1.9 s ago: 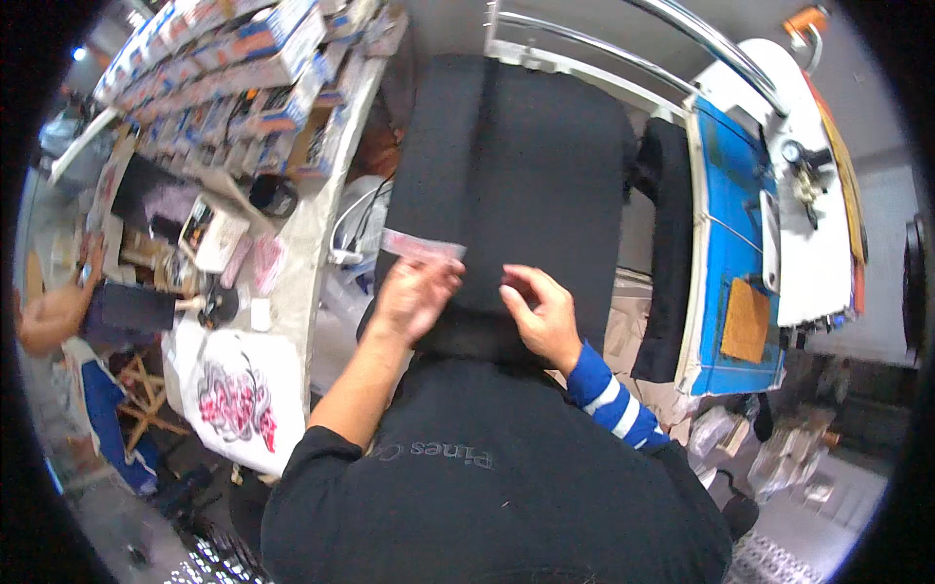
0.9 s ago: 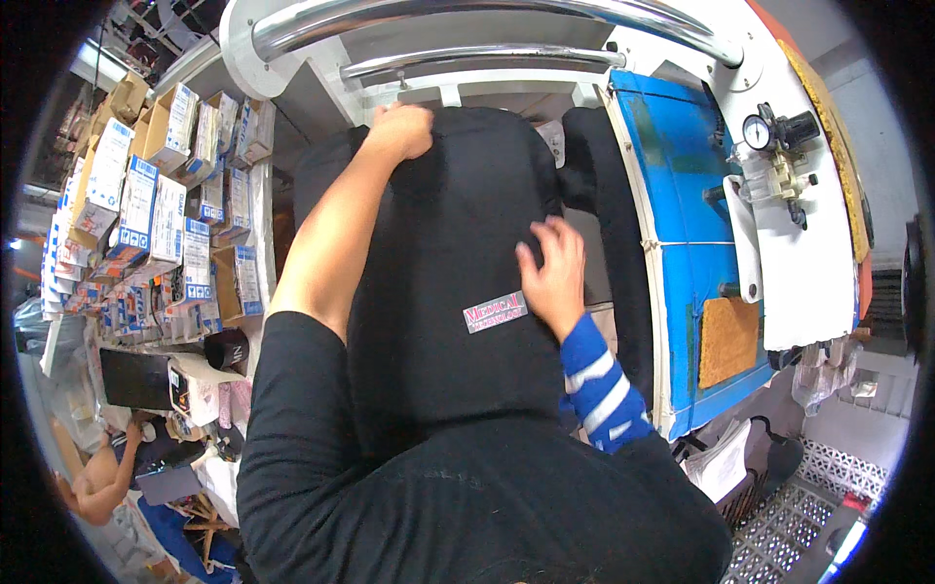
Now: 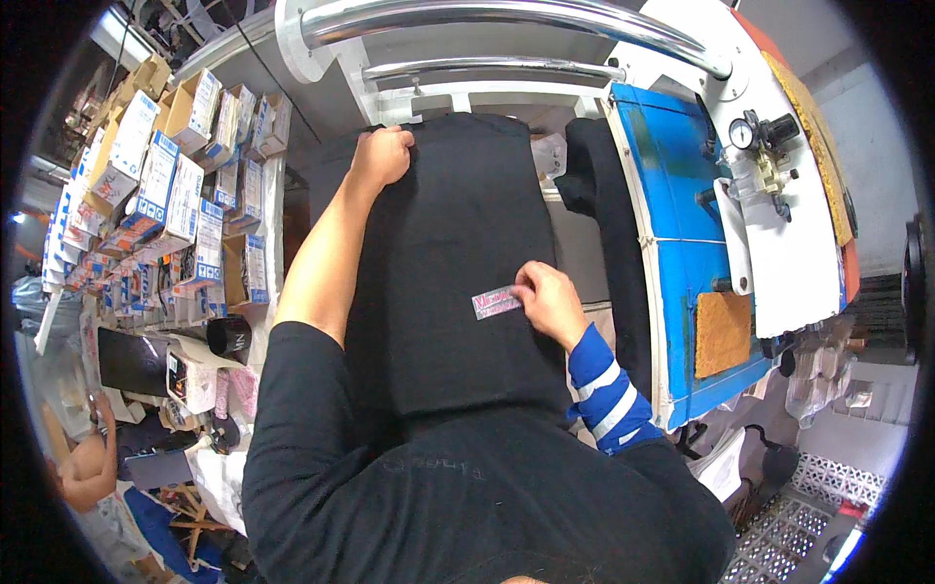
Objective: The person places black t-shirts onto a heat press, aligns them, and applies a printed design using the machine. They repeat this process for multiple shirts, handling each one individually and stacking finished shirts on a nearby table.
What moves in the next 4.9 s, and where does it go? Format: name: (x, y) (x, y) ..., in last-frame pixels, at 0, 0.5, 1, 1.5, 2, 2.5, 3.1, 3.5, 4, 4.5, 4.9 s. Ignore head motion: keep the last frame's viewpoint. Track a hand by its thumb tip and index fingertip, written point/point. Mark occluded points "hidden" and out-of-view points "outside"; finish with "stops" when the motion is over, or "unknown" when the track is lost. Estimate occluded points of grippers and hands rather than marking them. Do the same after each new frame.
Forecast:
small pink logo transfer: (497, 301) (519, 177) (476, 189) stops
left hand: (402, 145)/(406, 142) (503, 273)/(495, 231) (458, 228)/(456, 199) (452, 226)/(448, 198) (452, 223)/(448, 197) (452, 224)/(450, 201) (449, 224)/(448, 202) (451, 224)/(451, 203) (450, 223)/(449, 202) stops
right hand: (516, 285)/(522, 279) (534, 170)/(540, 167) (497, 184)/(502, 173) (489, 221)/(501, 194) (490, 220)/(502, 195) (492, 220)/(504, 195) (498, 206)/(507, 195) (537, 174)/(528, 174) (507, 208)/(511, 187) (496, 224)/(499, 198) (492, 216)/(499, 193)

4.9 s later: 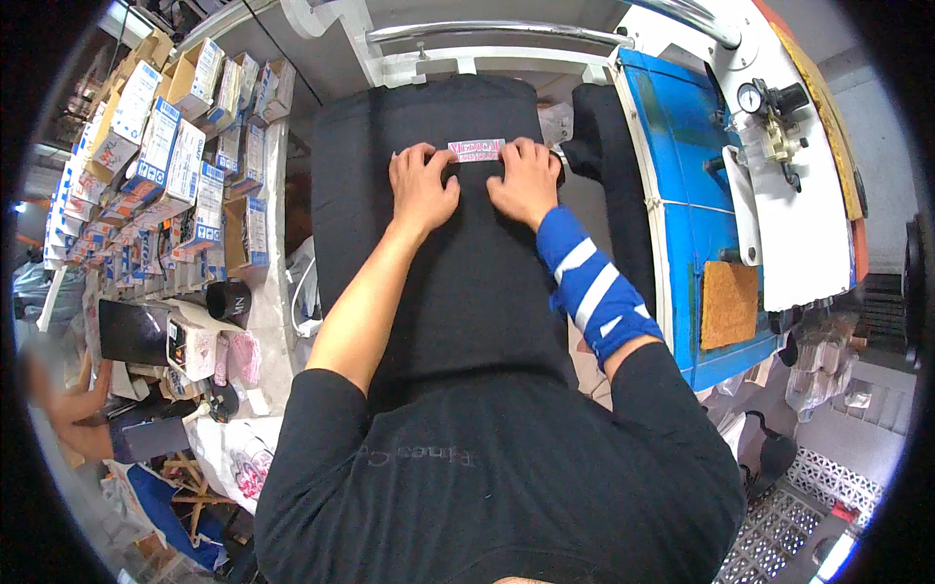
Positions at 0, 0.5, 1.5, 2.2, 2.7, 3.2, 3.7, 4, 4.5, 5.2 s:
black t-shirt with Medical Technology print: (619, 197) (619, 197) (619, 197) (619, 197) (619, 197) (619, 197) (619, 197) (619, 197) (721, 231) (755, 438)
blue and white sliding heat press head: (733, 207) (733, 207) (733, 212) (731, 203) (711, 209) (602, 214) (494, 245) (468, 233) stops
left hand: (451, 176)/(450, 159) (448, 169)/(442, 151) (446, 166)/(443, 151) (447, 167)/(444, 152) (453, 166)/(450, 151) (305, 249)/(304, 236) (342, 365)/(342, 360) (398, 406)/(399, 404) (557, 409)/(551, 403) (758, 504)/(769, 487)
right hand: (497, 176)/(504, 153) (643, 261)/(643, 254) (771, 291)/(780, 292) (767, 290)/(778, 292) (725, 307)/(761, 311) (624, 351)/(719, 333) (489, 378)/(587, 342) (663, 324)/(679, 305) (757, 269)/(753, 276) (826, 427)/(786, 428)

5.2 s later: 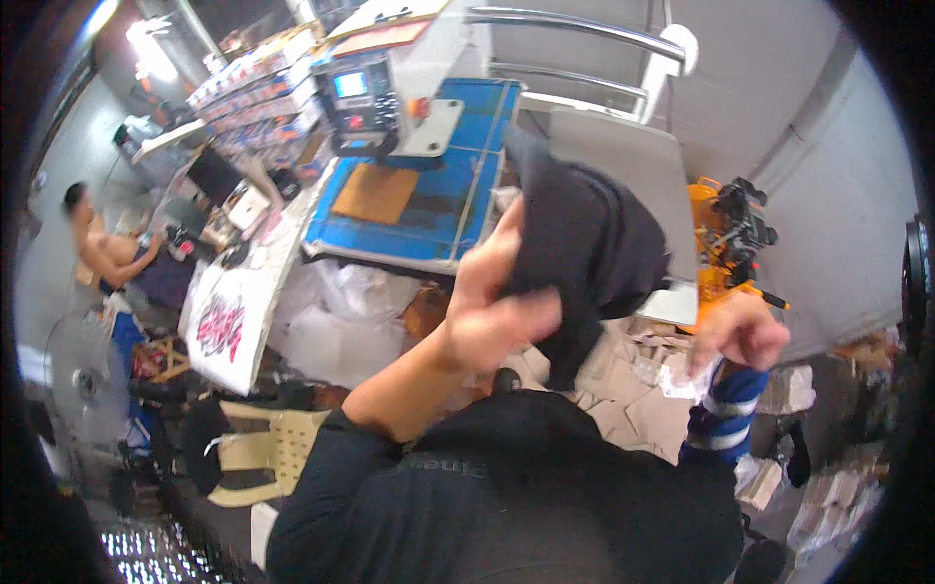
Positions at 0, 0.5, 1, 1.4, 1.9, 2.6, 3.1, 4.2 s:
black t-shirt with Medical Technology print: (584, 255) (446, 434) (493, 425) (503, 410) (500, 393) (581, 355) (618, 286) (604, 235)
left hand: (566, 304)/(586, 278) (425, 465)/(397, 443) (449, 456)/(439, 453) (533, 421)/(520, 408) (430, 394)/(433, 385) (482, 354)/(489, 345) (497, 252)/(503, 242) (539, 96)/(536, 97)
right hand: (784, 336)/(704, 342) (473, 452)/(453, 439) (545, 384)/(529, 368) (512, 412)/(507, 387) (576, 381)/(575, 369) (696, 349)/(693, 342) (720, 314)/(717, 308) (699, 143)/(698, 145)

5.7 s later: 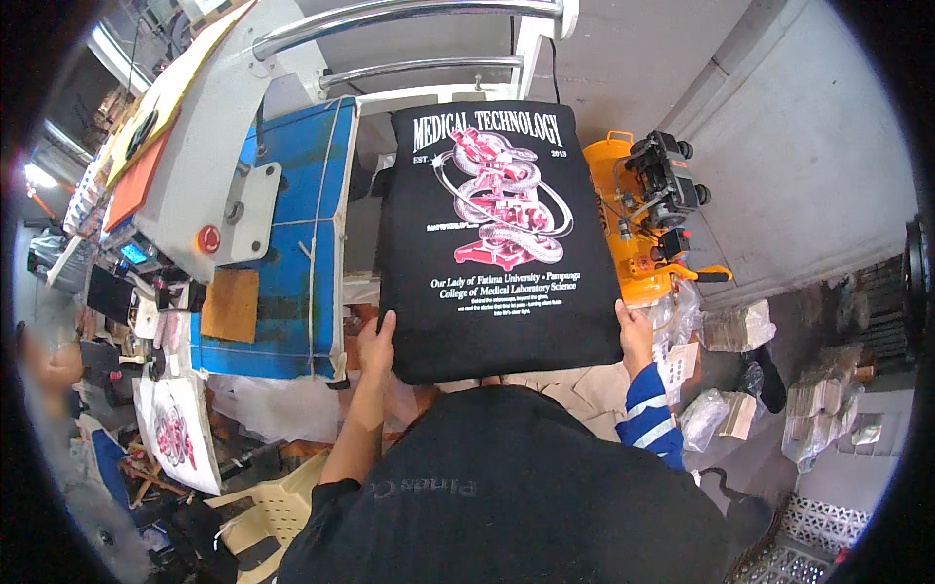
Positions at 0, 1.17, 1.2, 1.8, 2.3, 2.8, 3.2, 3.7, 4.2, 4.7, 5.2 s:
blue and white sliding heat press head: (251, 219) (251, 219) (251, 219) (251, 219) (251, 219) (223, 211) (250, 212) (397, 185) (495, 155) stops
left hand: (392, 311)/(389, 312) (495, 362)/(496, 327) (495, 363)/(496, 329) (429, 391)/(426, 365) (212, 328)/(186, 320) (194, 270)/(170, 287) (234, 272)/(199, 279) (317, 406)/(305, 387) (349, 490)/(354, 492) (297, 384)/(302, 383) (213, 292)/(238, 295)
right hand: (617, 302)/(615, 309) (515, 356)/(527, 322) (515, 355)/(526, 324) (485, 129)/(495, 115) (470, 136)/(478, 122) (533, 349)/(536, 314) (526, 340)/(529, 307) (464, 242)/(500, 192) (573, 148)/(640, 144) (616, 156)/(653, 149) (515, 247)/(545, 226)

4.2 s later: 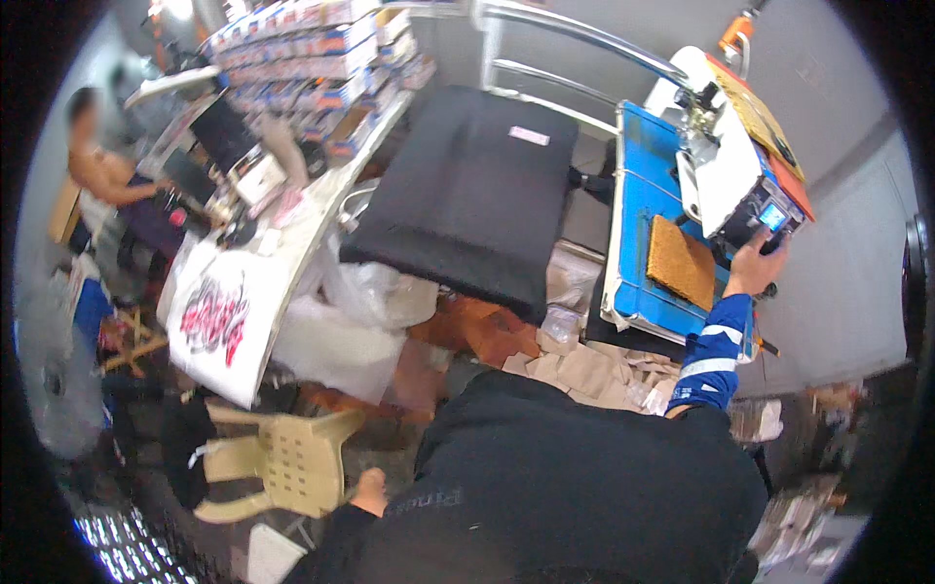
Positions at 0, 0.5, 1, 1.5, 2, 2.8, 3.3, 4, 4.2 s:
plain black t-shirt: (467, 197) (467, 197) (467, 197) (447, 158) (588, 181) (492, 345) (386, 289) (396, 256) (400, 228)
left hand: (385, 459)/(387, 463) (390, 330)/(391, 332) (340, 200)/(362, 217) (399, 94)/(410, 104) (551, 134)/(569, 83) (422, 306)/(417, 285) (296, 281)/(292, 270) (300, 229)/(301, 223) (289, 198)/(287, 192)
right hand: (764, 221)/(785, 232) (771, 235)/(783, 239) (733, 261)/(753, 254) (466, 199)/(478, 175) (677, 108)/(667, 88) (597, 394)/(603, 385) (540, 312)/(548, 305) (556, 304)/(556, 298) (578, 268)/(580, 260)

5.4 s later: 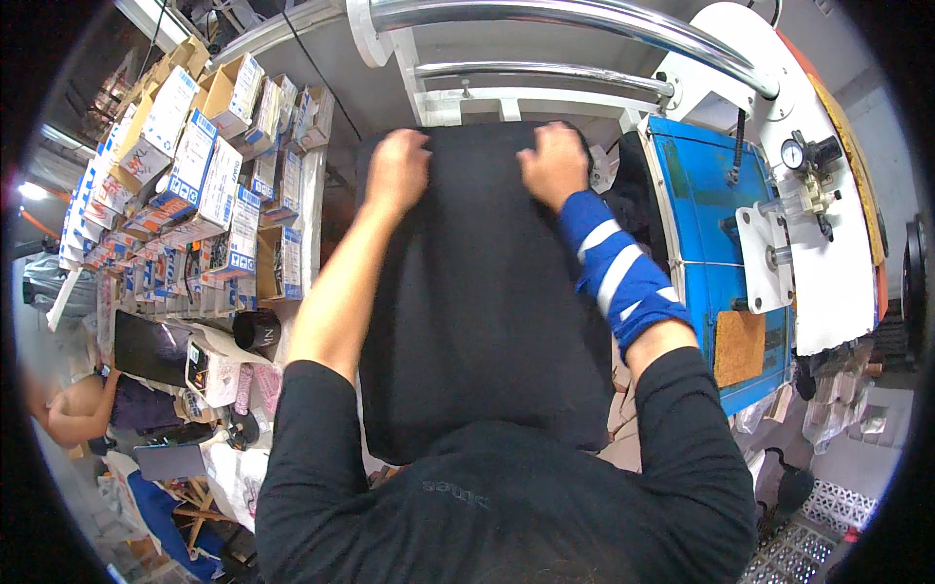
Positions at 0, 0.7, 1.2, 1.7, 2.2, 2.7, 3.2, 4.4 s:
plain black t-shirt: (482, 277) (484, 295) (486, 333) (480, 342) (482, 312) (496, 289) (485, 319) (479, 317)
left hand: (421, 151)/(416, 134) (388, 282)/(361, 251) (372, 400)/(364, 387) (466, 447)/(468, 442) (400, 410)/(402, 400) (388, 398)/(382, 389) (476, 420)/(492, 410) (362, 380)/(370, 374)
right hand: (527, 152)/(542, 132) (603, 249)/(619, 245) (610, 374)/(626, 361) (576, 402)/(589, 380) (586, 397)/(597, 379) (622, 359)/(615, 363) (616, 362)/(611, 365) (638, 364)/(627, 361)

